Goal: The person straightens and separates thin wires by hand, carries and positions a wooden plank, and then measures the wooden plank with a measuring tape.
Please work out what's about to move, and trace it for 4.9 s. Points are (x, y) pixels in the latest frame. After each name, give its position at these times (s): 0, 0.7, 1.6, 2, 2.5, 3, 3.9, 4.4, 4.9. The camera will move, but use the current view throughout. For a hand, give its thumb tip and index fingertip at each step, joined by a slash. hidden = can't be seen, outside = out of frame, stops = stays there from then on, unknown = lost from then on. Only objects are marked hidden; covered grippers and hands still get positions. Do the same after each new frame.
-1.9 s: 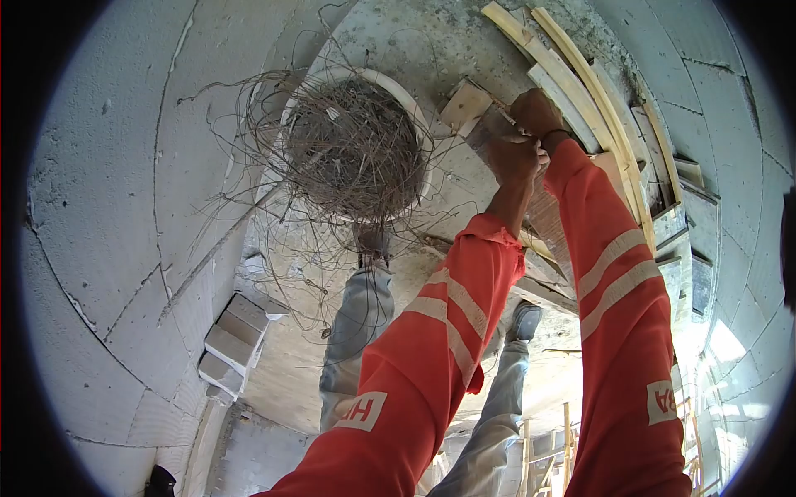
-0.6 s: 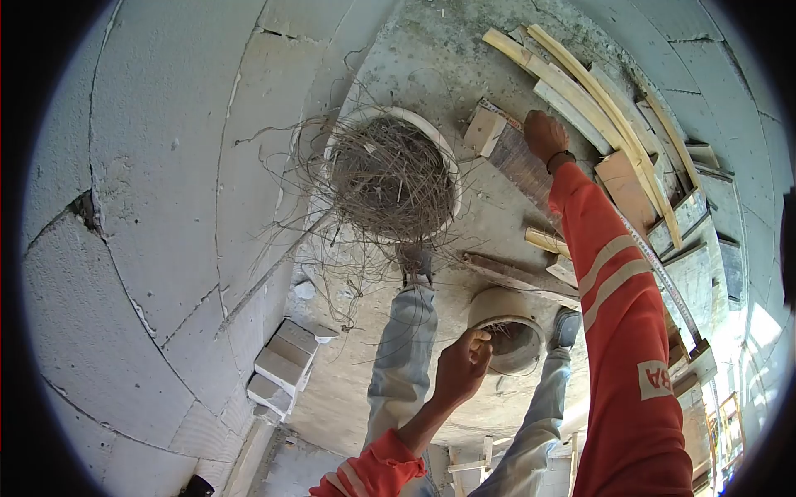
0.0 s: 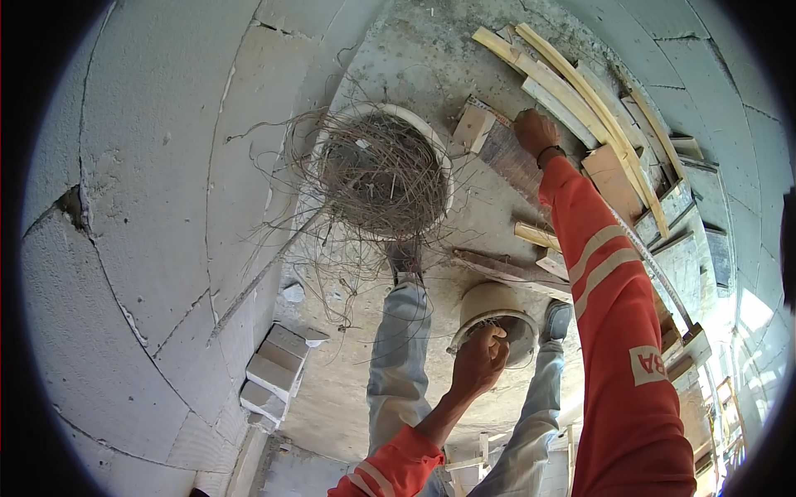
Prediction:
white measuring tape: (629, 232) (626, 232) (628, 233) (629, 234) (626, 231) (619, 222) (614, 216) (617, 221) (619, 221)

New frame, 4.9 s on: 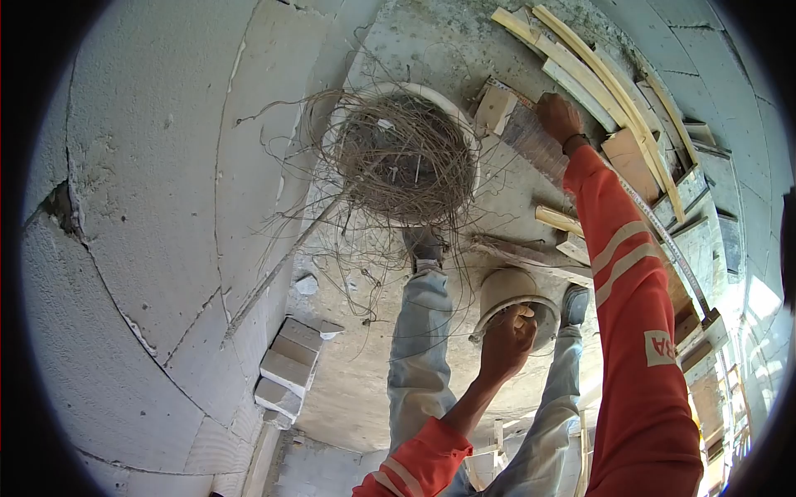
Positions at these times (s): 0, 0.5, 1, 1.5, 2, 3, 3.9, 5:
white measuring tape: (642, 205) (634, 195) (630, 191) (632, 192) (637, 193) (640, 199) (648, 183) (754, 351)
right hand: (537, 101)/(541, 100) (539, 103)/(541, 100) (539, 106)/(541, 101) (538, 107)/(541, 100) (536, 93)/(540, 87) (541, 99)/(539, 97) (555, 76)/(556, 75) unknown

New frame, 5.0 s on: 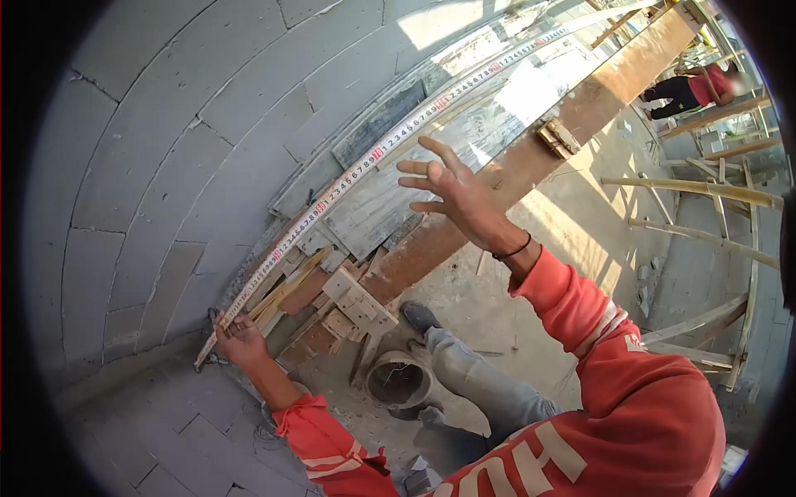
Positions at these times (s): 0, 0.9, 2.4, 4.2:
white measuring tape: (379, 152) (669, 242) hidden hidden
left hand: (213, 322)/(216, 313) (387, 441)/(398, 437) (732, 106)/(721, 83) (647, 157)/(640, 166)
right hand: (435, 158)/(421, 143) (772, 182)/(764, 165) unknown

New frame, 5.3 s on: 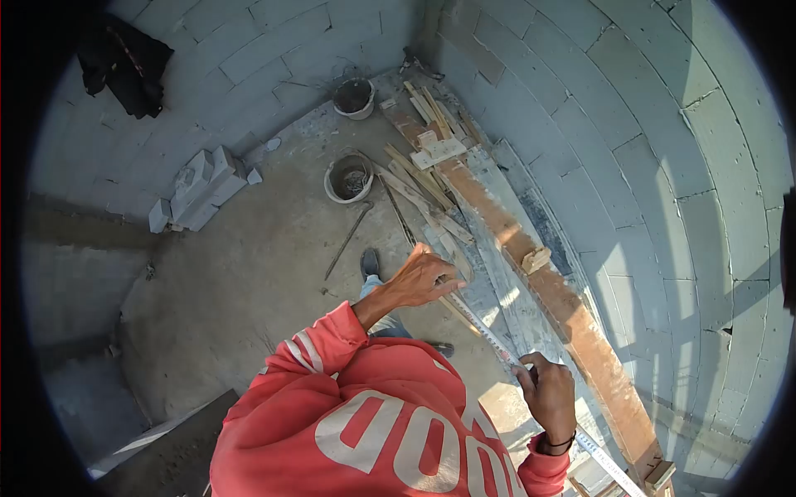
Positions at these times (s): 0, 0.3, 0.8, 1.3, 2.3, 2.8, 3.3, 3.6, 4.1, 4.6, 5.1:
white measuring tape: (500, 348) (411, 245) (421, 163) (424, 147) (426, 144) (430, 138) (417, 143) (420, 143) (487, 116) (482, 158) (552, 297)
left hand: (456, 286)/(443, 281) (383, 192)/(370, 174) (397, 139)/(410, 145) (431, 147)/(433, 161) (345, 148)/(343, 149) (357, 95)/(354, 98) (326, 191)/(325, 197) (314, 157)/(315, 161) (330, 168)/(333, 169) (445, 139)/(454, 145) (484, 195)/(481, 197)
right hand: (516, 367)/(525, 361) (454, 285)/(457, 293) (436, 155)/(446, 152) (408, 120)/(413, 128) (424, 136)/(426, 145) (433, 139)/(432, 149) (422, 141)/(424, 149) (425, 140)/(426, 150) (500, 126)/(499, 130) (502, 171)/(507, 170) (537, 219)/(540, 221)

